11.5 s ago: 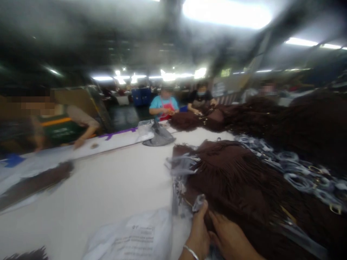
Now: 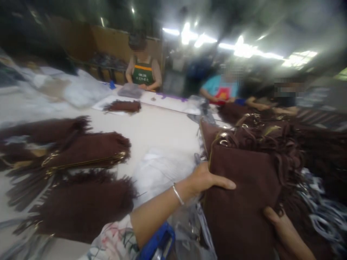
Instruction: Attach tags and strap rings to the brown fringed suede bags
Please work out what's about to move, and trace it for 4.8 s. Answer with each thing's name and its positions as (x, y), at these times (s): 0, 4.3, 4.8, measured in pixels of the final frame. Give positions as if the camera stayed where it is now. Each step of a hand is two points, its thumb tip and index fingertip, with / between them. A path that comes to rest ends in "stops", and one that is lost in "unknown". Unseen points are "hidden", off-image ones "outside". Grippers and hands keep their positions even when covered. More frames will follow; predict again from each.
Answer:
stack of brown fringed suede bags: (244, 191) hidden (44, 241)

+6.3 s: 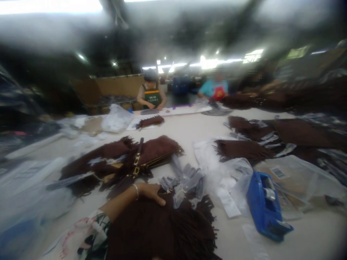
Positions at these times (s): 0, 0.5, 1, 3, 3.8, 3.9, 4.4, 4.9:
stack of brown fringed suede bags: (155, 227) (157, 240) (143, 221) (144, 214) (144, 223) (144, 221) (146, 219) (143, 217)
left hand: (164, 207)/(167, 193) (162, 242)/(168, 206) (176, 239)/(178, 206) (181, 208)/(185, 198) (161, 204)/(166, 200) (162, 205)/(169, 202) (171, 210)/(172, 203) (169, 207)/(173, 206)

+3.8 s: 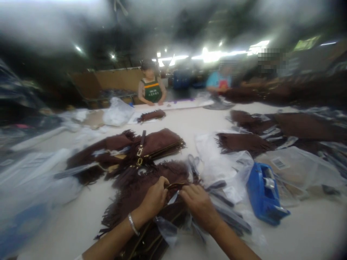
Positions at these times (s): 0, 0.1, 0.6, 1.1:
left hand: (165, 190)/(169, 186) (166, 191)/(172, 188) (174, 195)/(175, 189) (172, 193)/(176, 192)

